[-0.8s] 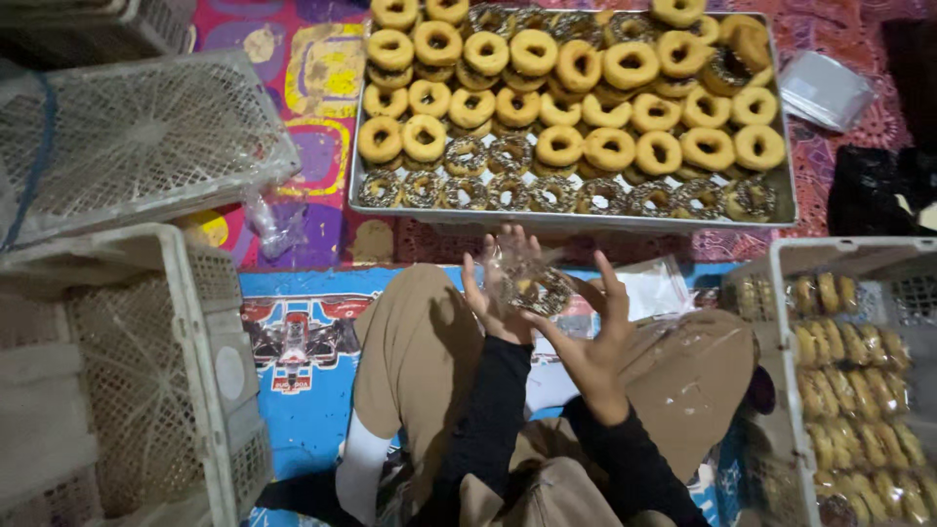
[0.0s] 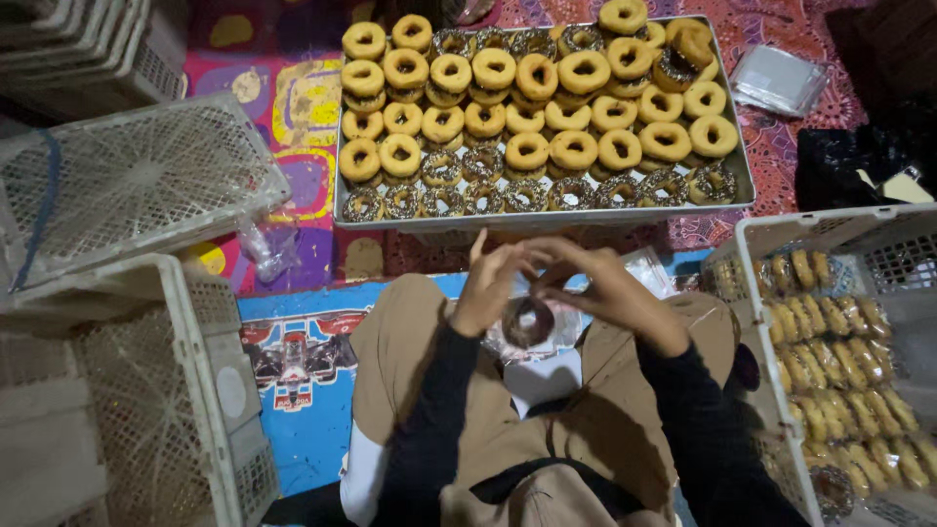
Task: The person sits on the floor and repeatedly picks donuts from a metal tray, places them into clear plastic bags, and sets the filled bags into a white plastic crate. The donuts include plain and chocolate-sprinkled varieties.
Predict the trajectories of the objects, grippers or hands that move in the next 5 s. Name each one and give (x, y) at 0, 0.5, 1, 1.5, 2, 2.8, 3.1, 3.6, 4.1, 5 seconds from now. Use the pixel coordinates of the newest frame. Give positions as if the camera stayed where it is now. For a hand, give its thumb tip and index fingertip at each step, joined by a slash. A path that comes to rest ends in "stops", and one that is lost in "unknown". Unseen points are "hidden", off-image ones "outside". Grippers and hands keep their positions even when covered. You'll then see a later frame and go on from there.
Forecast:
chocolate-sprinkled donut in clear bag: (527, 319) (524, 299) (466, 314) (441, 282) (492, 289) (909, 244) (845, 244) (854, 234) (857, 265) (857, 265)
empty clear plastic bag: (649, 272) (649, 272) (649, 272) (649, 272) (649, 272) (649, 272) (649, 272) (649, 272) (614, 283) (542, 340)
left hand: (520, 266)/(523, 260) (538, 287)/(536, 272) (443, 271)/(450, 274) (410, 293)/(407, 299) (482, 287)/(462, 272) (677, 250)/(688, 238) (586, 251)/(600, 262) (562, 266)/(575, 274) (474, 321)/(489, 321) (514, 336)/(520, 328)
right hand: (547, 298)/(534, 243) (551, 303)/(551, 286) (554, 298)/(549, 245) (467, 285)/(472, 299) (501, 293)/(520, 295) (870, 250)/outside (843, 245)/(884, 227) (836, 217)/(872, 216) (632, 247)/(632, 242) (579, 282)/(576, 276)

